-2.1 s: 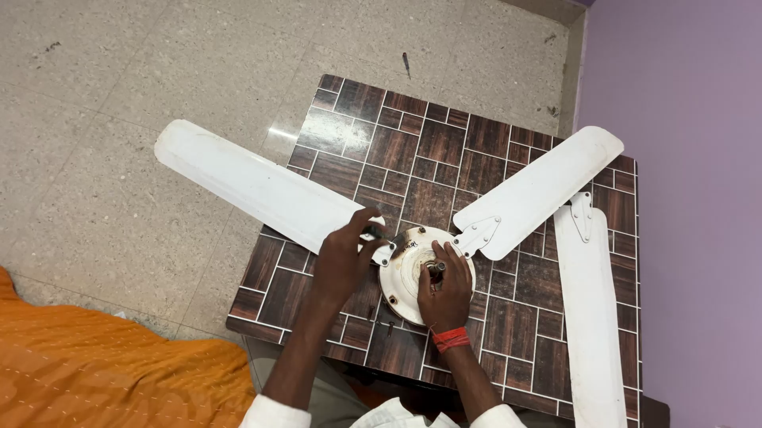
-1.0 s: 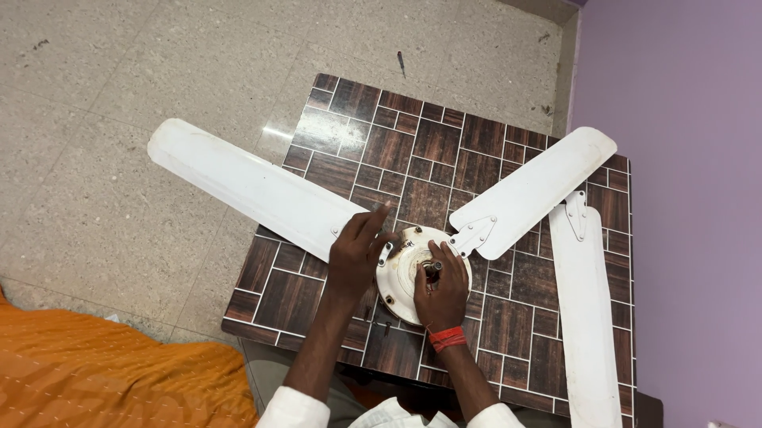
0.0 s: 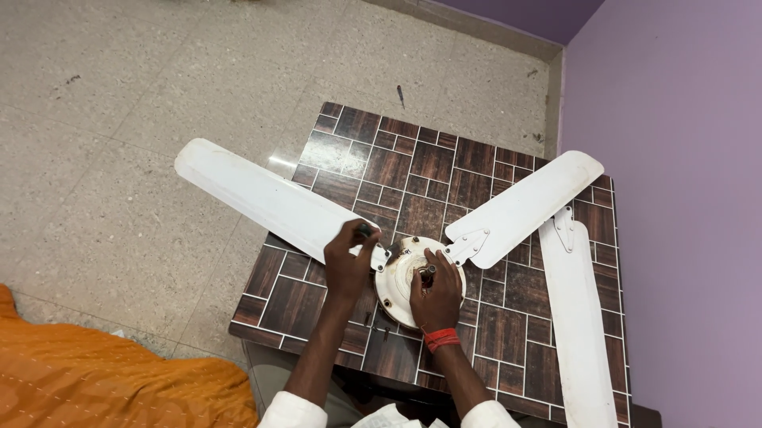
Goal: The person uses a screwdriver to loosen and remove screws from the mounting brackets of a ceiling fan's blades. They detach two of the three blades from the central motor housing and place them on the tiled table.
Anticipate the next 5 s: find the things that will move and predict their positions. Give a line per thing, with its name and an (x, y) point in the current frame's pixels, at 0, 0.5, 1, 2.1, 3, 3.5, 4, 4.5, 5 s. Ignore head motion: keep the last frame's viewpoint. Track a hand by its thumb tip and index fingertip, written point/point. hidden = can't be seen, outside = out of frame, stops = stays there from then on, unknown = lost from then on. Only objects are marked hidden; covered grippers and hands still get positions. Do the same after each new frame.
green-handled screwdriver: (367, 235) (385, 251) (380, 243) (362, 314) (367, 247) stops
left hand: (380, 232)/(372, 224) (384, 257)/(387, 248) (388, 243)/(384, 241) (377, 320)/(367, 303) (370, 256)/(368, 222) (380, 255)/(374, 235) (381, 256)/(366, 229) (373, 254)/(364, 226) (371, 262)/(371, 223)

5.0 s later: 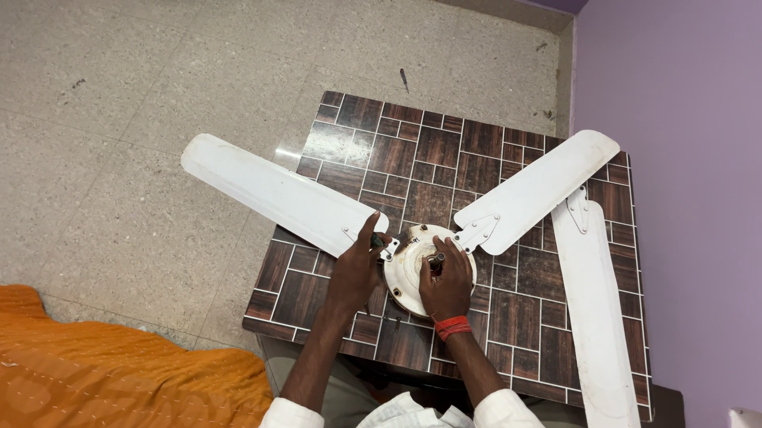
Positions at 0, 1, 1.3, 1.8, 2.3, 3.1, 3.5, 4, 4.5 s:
left hand: (379, 253)/(376, 214) (389, 253)/(386, 235) (381, 251)/(373, 238) (388, 246)/(373, 238) (381, 241)/(372, 208) (382, 246)/(382, 209) (386, 244)/(382, 217) (385, 245)/(382, 219) (387, 243)/(381, 226)

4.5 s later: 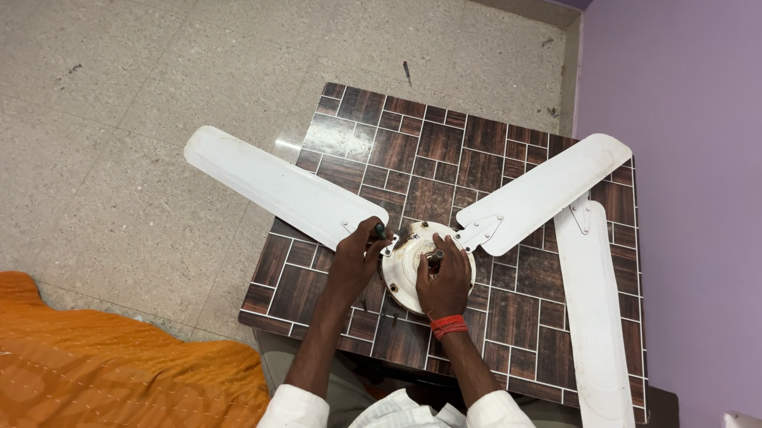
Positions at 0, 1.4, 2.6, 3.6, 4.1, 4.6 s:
left hand: (387, 240)/(382, 223) (387, 241)/(389, 215) (393, 244)/(389, 227) (388, 243)/(392, 231) (392, 245)/(391, 230) (386, 248)/(394, 237)

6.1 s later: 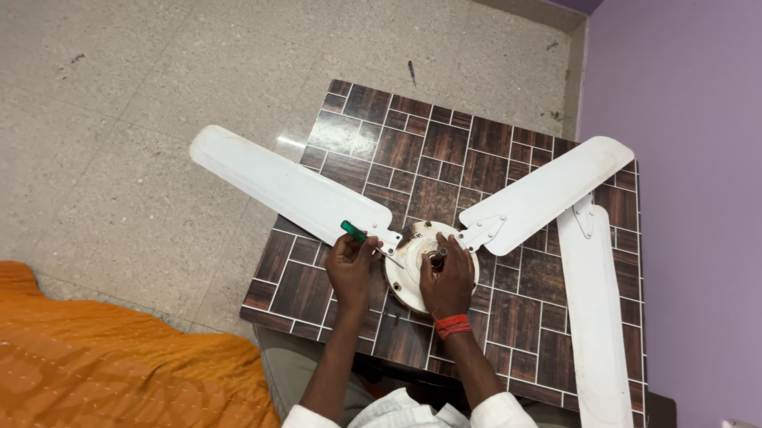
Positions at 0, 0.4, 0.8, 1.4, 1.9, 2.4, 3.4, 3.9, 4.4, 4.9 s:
green-handled screwdriver: (363, 239) (379, 240) (413, 232) (412, 212) (417, 221) (419, 227) (411, 235) stops
left hand: (373, 237)/(370, 235) (391, 245)/(384, 240) (377, 237)/(373, 229) (362, 247)/(354, 237) (372, 251)/(346, 228) (374, 255)/(349, 228) (379, 256)/(341, 228) stops
right hand: (425, 258)/(441, 236) (428, 254)/(448, 229) (413, 239)/(415, 209) (400, 215)/(410, 204) (404, 226)/(428, 187) (406, 234)/(428, 201) (401, 244)/(407, 217) (404, 241)/(409, 208) (404, 245)/(402, 225) (404, 238)/(414, 219)

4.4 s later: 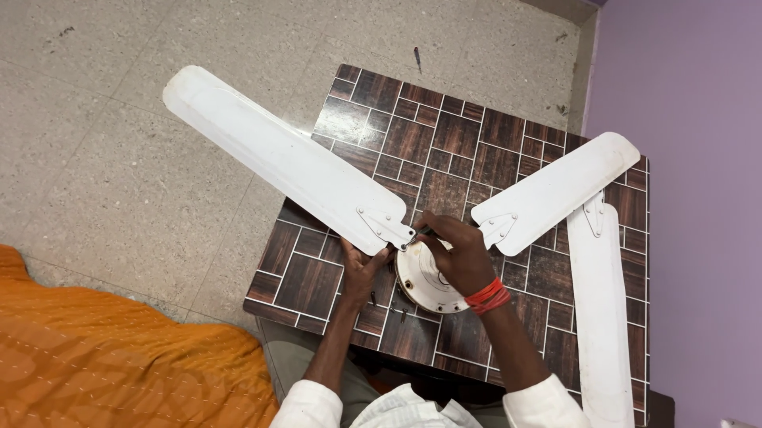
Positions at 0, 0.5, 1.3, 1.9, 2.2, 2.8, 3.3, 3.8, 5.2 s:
right hand: (417, 239)/(415, 219) (418, 233)/(429, 213) (433, 232)/(442, 216) (432, 233)/(444, 223) (432, 232)/(443, 224) (431, 233)/(443, 223) (431, 234)/(443, 225) (426, 236)/(439, 225) (420, 245)/(413, 227)

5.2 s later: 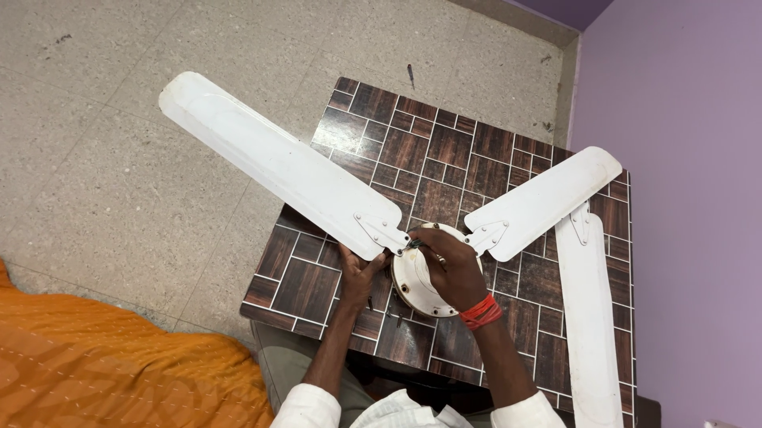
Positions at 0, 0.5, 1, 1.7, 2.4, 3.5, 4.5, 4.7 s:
green-handled screwdriver: (414, 245) (427, 240) (426, 240) (417, 240) (424, 237) (426, 238) (429, 219) (429, 220)
right hand: (419, 250)/(412, 234) (426, 241)/(437, 221) (422, 242)/(431, 228) (417, 244)/(410, 227) (420, 246)/(425, 224) (417, 244)/(427, 229) (430, 227)/(452, 196) (432, 231)/(451, 198)

